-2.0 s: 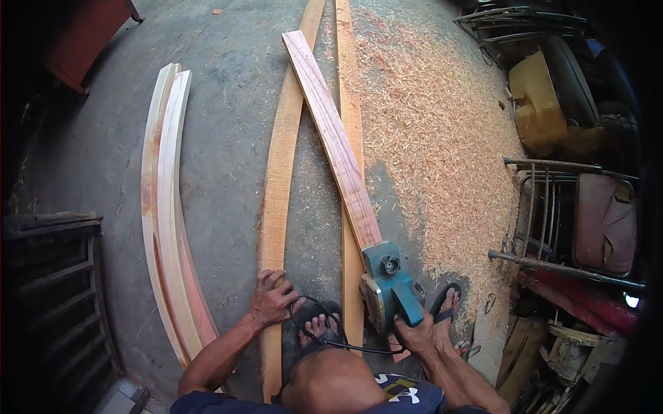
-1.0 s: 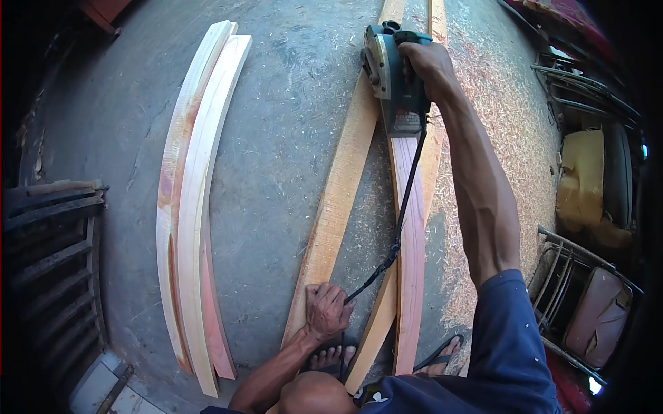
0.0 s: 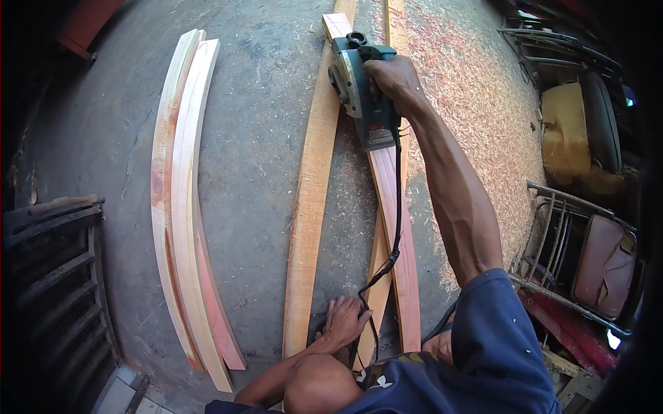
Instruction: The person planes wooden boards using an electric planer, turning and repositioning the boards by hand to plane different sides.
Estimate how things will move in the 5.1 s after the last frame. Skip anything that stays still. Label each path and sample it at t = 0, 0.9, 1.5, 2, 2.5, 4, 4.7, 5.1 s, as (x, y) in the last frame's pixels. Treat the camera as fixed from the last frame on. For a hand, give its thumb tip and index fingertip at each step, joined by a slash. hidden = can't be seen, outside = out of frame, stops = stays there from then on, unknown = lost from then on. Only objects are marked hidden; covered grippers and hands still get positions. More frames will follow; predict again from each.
teal electric planer: (365, 91) (402, 263) (404, 208) (450, 296) (472, 343) (419, 326) (404, 242) (448, 277)
short pinkish wooden board: (383, 166) (383, 166) (383, 166) (383, 166) (379, 168) (352, 155) (374, 146) (376, 155)
left hand: (372, 314)/(361, 309) (340, 348)/(330, 341) (330, 356)/(326, 346) (343, 256)/(336, 245) (409, 157)/(389, 111) (335, 115)/(348, 87) (342, 105)/(360, 88) (366, 105)/(332, 74)
right hand: (369, 69)/(372, 80) (411, 281)/(416, 269) (412, 214)/(412, 209) (460, 317)/(462, 306) (470, 364)/(472, 358) (421, 354)/(424, 348) (407, 254)/(411, 247) (448, 297)/(449, 286)

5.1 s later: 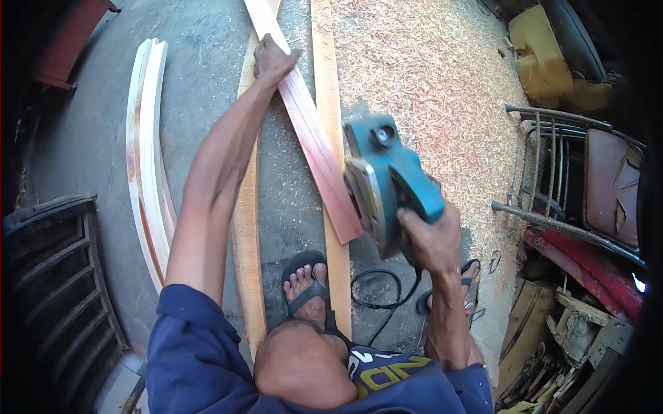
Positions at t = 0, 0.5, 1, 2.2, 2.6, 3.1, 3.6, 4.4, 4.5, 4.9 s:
teal electric planer: (388, 186) (434, 268) (380, 281) (349, 214) (368, 243) (280, 61) (332, 157) (455, 271) (461, 273) (462, 285)
short pinkish wooden board: (293, 88) (298, 87) (301, 108) (276, 107) (276, 107) (276, 107) (276, 107) (271, 3) outside outside
left hand: (288, 54)/(254, 39) (295, 64)/(280, 51) (297, 65)/(269, 56) (221, 117)/(220, 105) (222, 118)/(224, 107) (223, 120)/(223, 109) (225, 119)/(225, 107) outside outside outside
right hand: (393, 210)/(395, 199) (435, 296)/(441, 285) (389, 315)/(395, 308) (367, 244)/(372, 230) (379, 280)/(386, 270) (279, 42)/(285, 52) (351, 171)/(355, 164) (455, 297)/(458, 291) (461, 297)/(463, 292) (461, 309)/(463, 302)

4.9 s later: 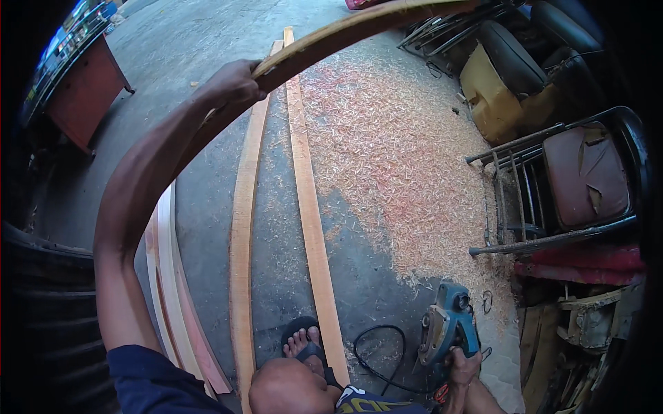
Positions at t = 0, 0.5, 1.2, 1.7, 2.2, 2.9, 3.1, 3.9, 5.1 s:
teal electric planer: (451, 326) (451, 335) (382, 324) (351, 292) (278, 168) (288, 181) (327, 243) (281, 166) (333, 258)
short pinkish wooden board: (264, 78) (272, 166) (279, 179) (286, 185) (272, 166) stops
left hand: (263, 92)/(268, 73) (252, 154)/(266, 154) (290, 170)/(265, 167) (283, 159)/(261, 159) (229, 200)/(227, 196) (230, 201)/(230, 195) (229, 203)/(228, 196) stops
right hand: (454, 347)/(456, 341) (452, 357)/(455, 351) (393, 352)/(398, 344) (362, 318)/(370, 308) (280, 162)/(286, 169) (295, 176)/(302, 183) (341, 255)/(345, 248) (284, 161)/(291, 169) (346, 278)/(349, 268)

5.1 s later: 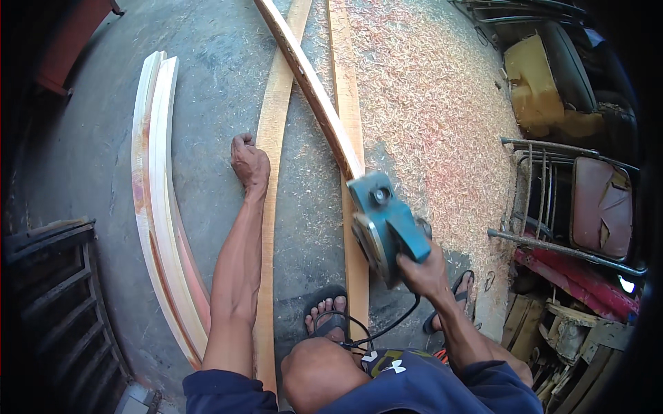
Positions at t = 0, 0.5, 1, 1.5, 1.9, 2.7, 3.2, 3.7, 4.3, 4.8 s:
teal electric planer: (387, 230) (387, 209) (307, 53) (296, 36) (370, 175) (442, 302) (445, 303) (429, 290) (401, 242) (347, 116)
short pinkish wooden board: (325, 114) (325, 114) (325, 114) (325, 114) (325, 114) (317, 121) (341, 128) (350, 140) (344, 129) (347, 129)
left hand: (247, 145)/(248, 136) (250, 145)/(252, 137) (255, 149)/(256, 141) (259, 147)/(261, 140) (254, 143)/(254, 135) (318, 119)/(308, 119) (340, 123)/(324, 112) (342, 120)/(339, 110) (336, 123)/(316, 108) (271, 152)/(265, 141)
right hand: (402, 257)/(402, 244) (401, 234)/(402, 223) (299, 28)/(305, 37) (290, 14)/(295, 21) (384, 191)/(387, 187) (443, 328)/(446, 320) (447, 328)/(450, 320) (436, 321)/(439, 313) (415, 264)/(415, 248) (352, 103)/(356, 116)

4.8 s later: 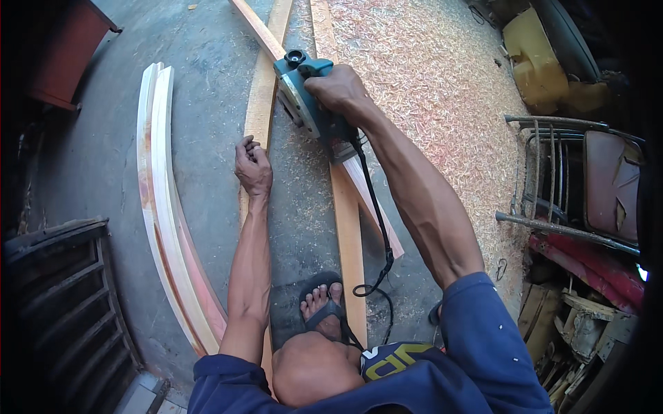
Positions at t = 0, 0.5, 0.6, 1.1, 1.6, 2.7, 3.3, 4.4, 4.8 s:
teal electric planer: (314, 103) (412, 269) (413, 268) (317, 106) (320, 109) (443, 241) (345, 178) (276, 30) (299, 73)
short pinkish wooden board: (316, 114) (316, 114) (316, 114) (316, 114) (316, 114) (345, 173) (270, 101) stops
left hand: (254, 147)/(249, 137) (252, 149)/(251, 139) (252, 149)/(252, 139) (254, 152)/(256, 143) (249, 153)/(254, 143) (370, 258)/(353, 239) (248, 195)/(238, 185) (251, 187)/(242, 179) (249, 183)/(242, 176)
right hand: (316, 90)/(323, 102) (423, 296)/(426, 284) (424, 299)/(428, 288) (328, 92)/(334, 103) (329, 100)/(335, 110) (452, 270)/(455, 259) (359, 186)/(363, 180) (266, 8)/(268, 12) (302, 56)/(306, 65)

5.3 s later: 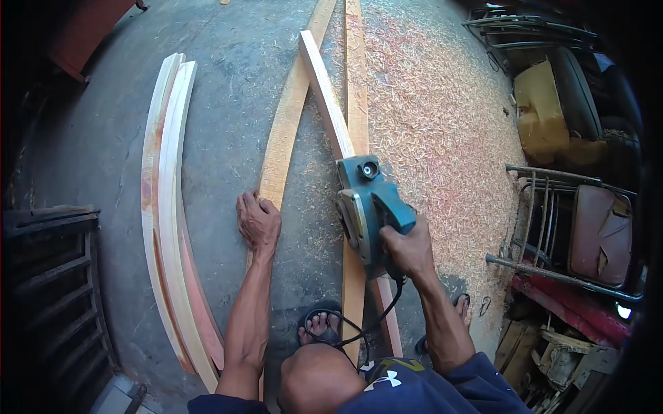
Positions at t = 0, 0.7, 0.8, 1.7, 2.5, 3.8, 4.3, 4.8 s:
teal electric planer: (371, 214) (357, 150) (356, 139) (308, 24) (351, 135) (416, 341) (448, 345) (389, 314)
short pinkish wooden board: (344, 150) (344, 150) (344, 150) (344, 150) (344, 150) (344, 150) (355, 188) (332, 151)
right hand: (385, 228)/(386, 226) (371, 163)/(372, 170) (365, 140)/(367, 149) (301, 3)/(294, 6) (361, 126)/(363, 138) (417, 369)/(422, 360) (446, 376)/(450, 367) (398, 345)/(403, 338)

